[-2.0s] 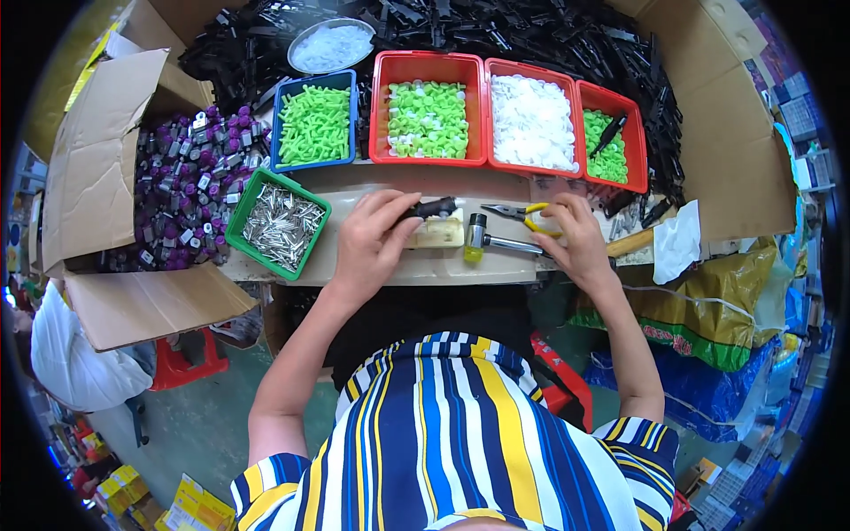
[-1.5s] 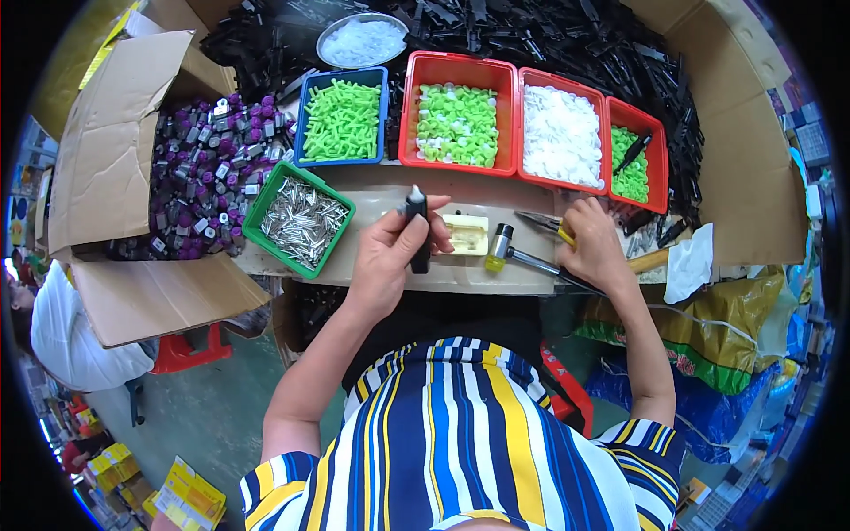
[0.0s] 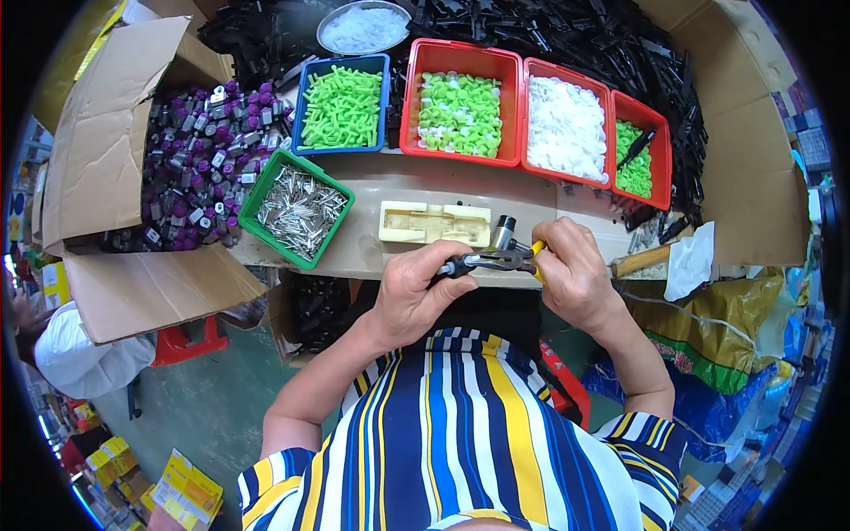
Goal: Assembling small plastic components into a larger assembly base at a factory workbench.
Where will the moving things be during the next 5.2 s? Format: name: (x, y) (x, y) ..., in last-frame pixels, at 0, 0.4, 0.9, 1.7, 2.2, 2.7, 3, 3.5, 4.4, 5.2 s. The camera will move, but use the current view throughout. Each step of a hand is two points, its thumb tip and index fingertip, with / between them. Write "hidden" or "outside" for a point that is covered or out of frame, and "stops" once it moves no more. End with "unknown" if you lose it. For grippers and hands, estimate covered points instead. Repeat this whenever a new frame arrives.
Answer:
yellow-handled pliers: (523, 260) (527, 271) (523, 258) (563, 220) (571, 220) (516, 262) (509, 271) (529, 251) (519, 281) (555, 221)
black plastic assembly with white tip: (452, 267) (464, 277) (456, 272) (442, 282) (422, 264) (455, 274) (452, 274) (442, 263) (456, 281) (317, 313)
left hand: (474, 278)/(468, 256) (470, 289)/(478, 291) (455, 300)/(472, 303) (454, 303)/(455, 271) (433, 281)/(446, 268) (477, 293)/(477, 262) (478, 297)/(476, 261) (470, 285)/(463, 257) (485, 305)/(464, 274) (333, 341)/(322, 327)
right hand: (544, 267)/(546, 262) (548, 275)/(556, 271) (543, 264)/(542, 258) (571, 256)/(580, 236) (585, 236)/(585, 228) (549, 268)/(519, 239) (531, 285)/(514, 257) (543, 273)/(524, 240) (540, 292)/(542, 285) (574, 248)/(574, 229)

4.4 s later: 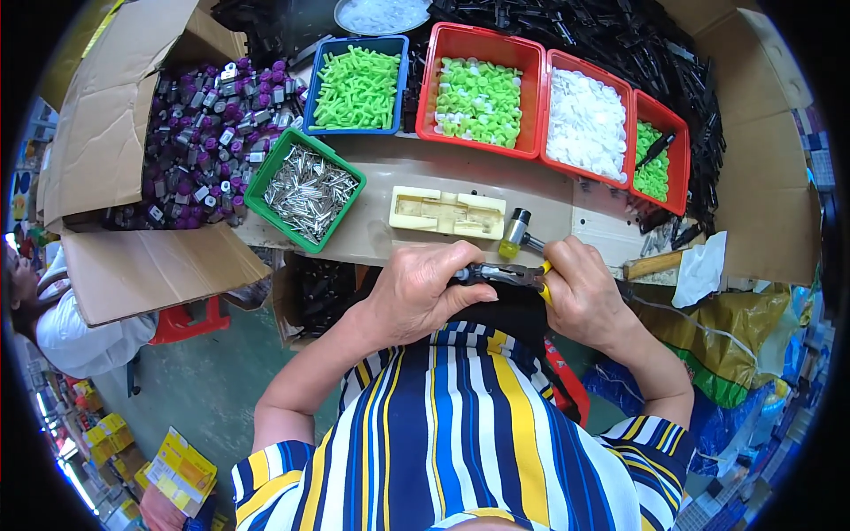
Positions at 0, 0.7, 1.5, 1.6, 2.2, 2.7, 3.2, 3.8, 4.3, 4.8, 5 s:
small mallet with yellow tip: (534, 244) (534, 244) (545, 246) (551, 239) (559, 241) (559, 252) stops
yellow-handled pliers: (531, 277) (569, 218) stops
black plastic assembly with white tip: (466, 273) (321, 298) hidden hidden hidden hidden hidden hidden hidden hidden hidden
black plastic base shell: hidden hidden hidden hidden (309, 1) (455, 214) (451, 211) (441, 210) stops
small silver motor with purple cap: hidden hidden hidden hidden hidden hidden hidden hidden hidden (303, 101) (402, 165)
left hand: (495, 301)/(475, 267) (336, 327)/(325, 313) (308, 32)/(299, 28) (295, 29)/(282, 24) (306, 28)/(299, 6) (423, 228)/(440, 202) (430, 247)/(432, 211) (272, 106)/(274, 97) (273, 97)/(256, 97) (291, 101)/(288, 91) (380, 161)/(385, 139)
right hand: (550, 290)/(554, 283) (585, 246)/(587, 227) (558, 264)/(571, 261) (559, 261)/(573, 258) (568, 259)/(582, 245) (479, 234)/(473, 216) (484, 239)/(472, 218) (476, 228)/(470, 212) (478, 229)/(475, 214) (477, 223)/(471, 205) (457, 209)/(454, 178)

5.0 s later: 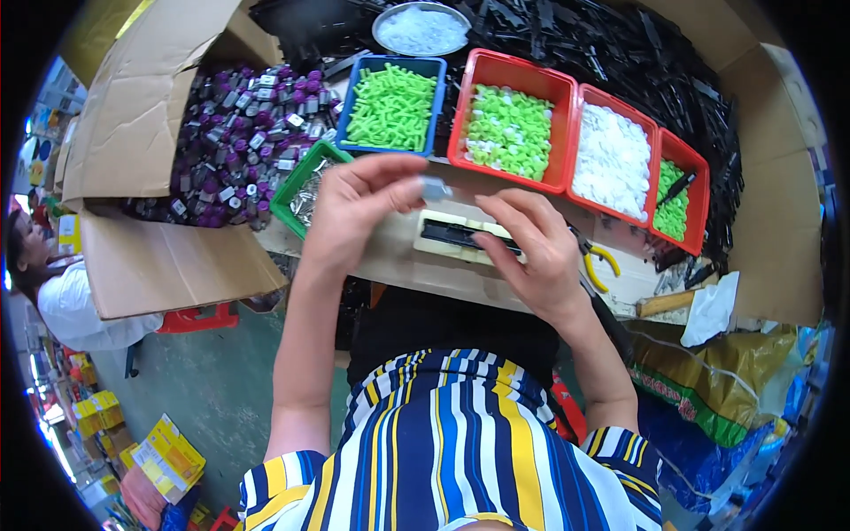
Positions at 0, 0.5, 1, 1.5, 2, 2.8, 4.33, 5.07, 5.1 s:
small silver motor with purple cap: (434, 190) (452, 228) (432, 229) stops
small green plastic gear: hidden hidden hidden hidden hidden hidden (456, 211) (449, 229) (450, 229)
left hand: (413, 184)/(419, 162) (410, 220)/(405, 196) (416, 254)/(416, 234) (431, 261)/(434, 236) (406, 250)/(406, 225) (345, 212)/(339, 199) (439, 231)/(434, 217) (438, 243)/(432, 231) (438, 243)/(433, 231)
right hand: (484, 237)/(484, 207) (460, 243)/(465, 221) (446, 242)/(447, 222) (450, 243)/(450, 222) (493, 132)/(489, 123) (489, 130)/(492, 123) (466, 224)/(461, 203) (464, 238)/(453, 220) (465, 239)/(453, 220)

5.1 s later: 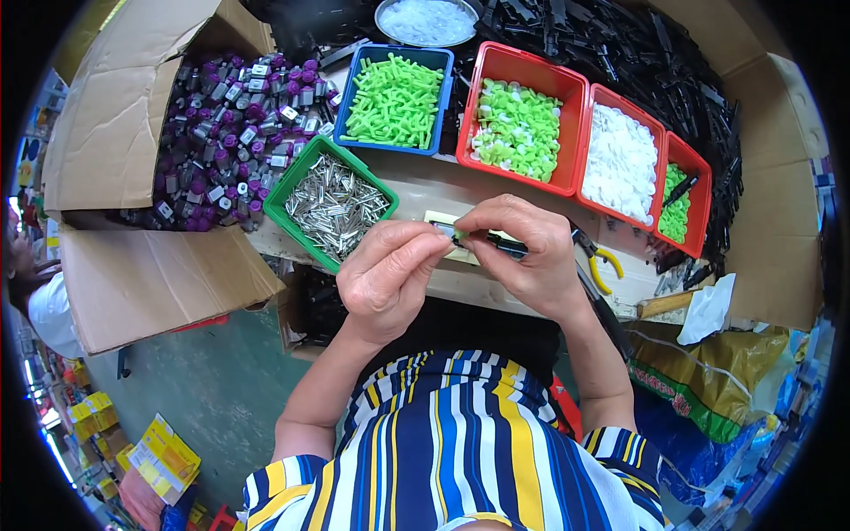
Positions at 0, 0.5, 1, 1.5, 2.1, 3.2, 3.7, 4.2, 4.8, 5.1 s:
small green plastic gear: (460, 234) (456, 240) (460, 256) (466, 257) (472, 244) (464, 246) stops
thin metal pin: (453, 236) (455, 248) (460, 256) (466, 256) (471, 244) (465, 246) hidden hidden hidden hidden
left hand: (448, 248)/(444, 237) (452, 261)/(444, 240) (458, 273)/(459, 241) (462, 271)/(468, 239) (455, 275)/(463, 252) (457, 264)/(458, 231) (456, 272)/(463, 247) stops
right hand: (474, 243)/(464, 225) (468, 250)/(466, 223) (473, 256)/(475, 235) (480, 262)/(481, 248) (485, 244)/(487, 237) (479, 249)/(479, 239) (478, 243)/(479, 234) stops

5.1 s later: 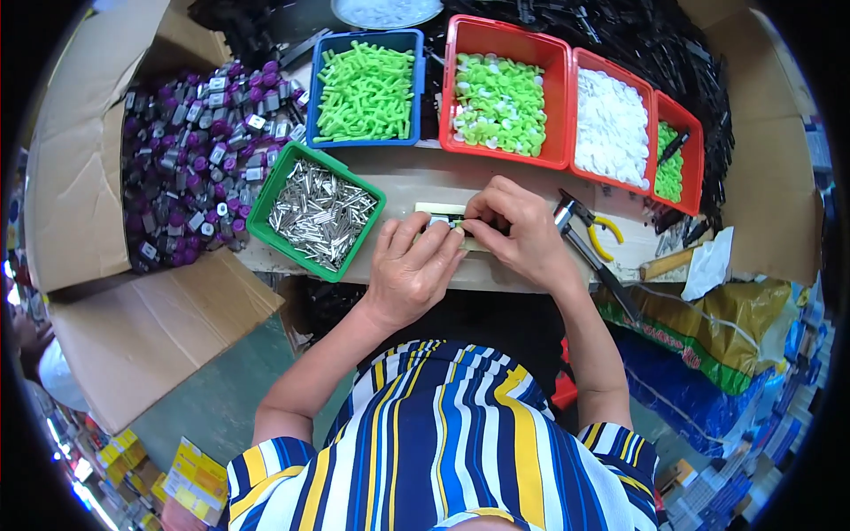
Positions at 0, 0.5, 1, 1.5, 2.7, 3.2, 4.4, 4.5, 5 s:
small white plastic gear: hidden hidden hidden hidden (470, 216) (469, 227) (476, 252) (473, 252) (467, 246)
thin metal pin: hidden hidden hidden hidden (433, 239) (466, 237) (470, 247) (468, 247) (466, 240)
left hand: (455, 254)/(458, 235) (440, 252)/(444, 231) (445, 249)/(445, 231) (376, 235)/(376, 214) (416, 240)/(404, 237) (455, 244)/(450, 243) (467, 250)/(460, 244) (467, 251)/(462, 242) (477, 267)/(462, 226)
right hand: (470, 224)/(476, 216) (466, 221)/(473, 214) (501, 214)/(498, 207) (586, 142)/(587, 135) (483, 216)/(482, 213) (478, 229)/(479, 227) (482, 247)/(473, 237) stops

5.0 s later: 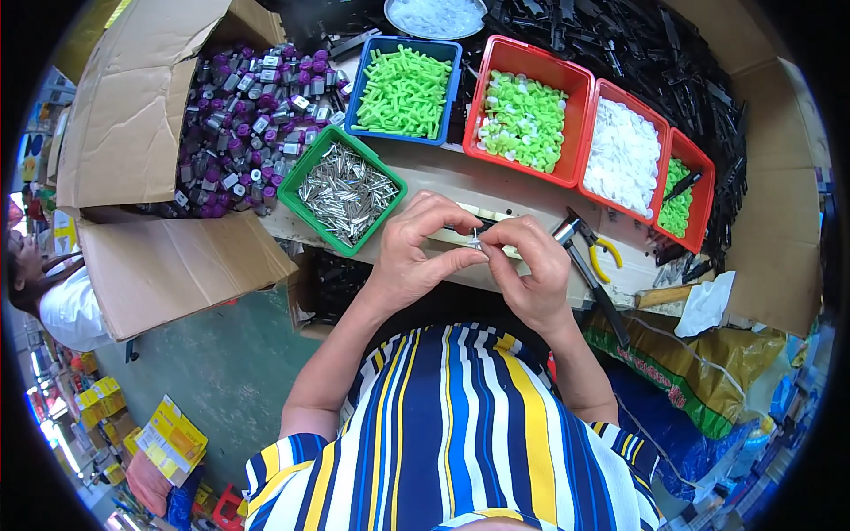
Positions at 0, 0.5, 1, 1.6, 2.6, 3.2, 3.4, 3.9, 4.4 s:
small green plastic gear: hidden hidden hidden hidden hidden (567, 212) (496, 225) (485, 235) (480, 244)
left hand: (482, 262)/(474, 224) (461, 248)/(459, 235) (465, 254)/(474, 236) (463, 254)/(476, 235) (345, 203)/(337, 193) (383, 205)/(378, 203) (452, 240)/(447, 237) (470, 248)/(468, 250) (476, 261)/(463, 253)
right hand: (487, 247)/(488, 236) (485, 234)/(488, 226) (486, 238)/(487, 228) (496, 234)/(495, 225) (666, 215)/(671, 212) (578, 213)/(580, 209) (503, 228)/(508, 220) (491, 244)/(496, 233) (490, 254)/(495, 248)

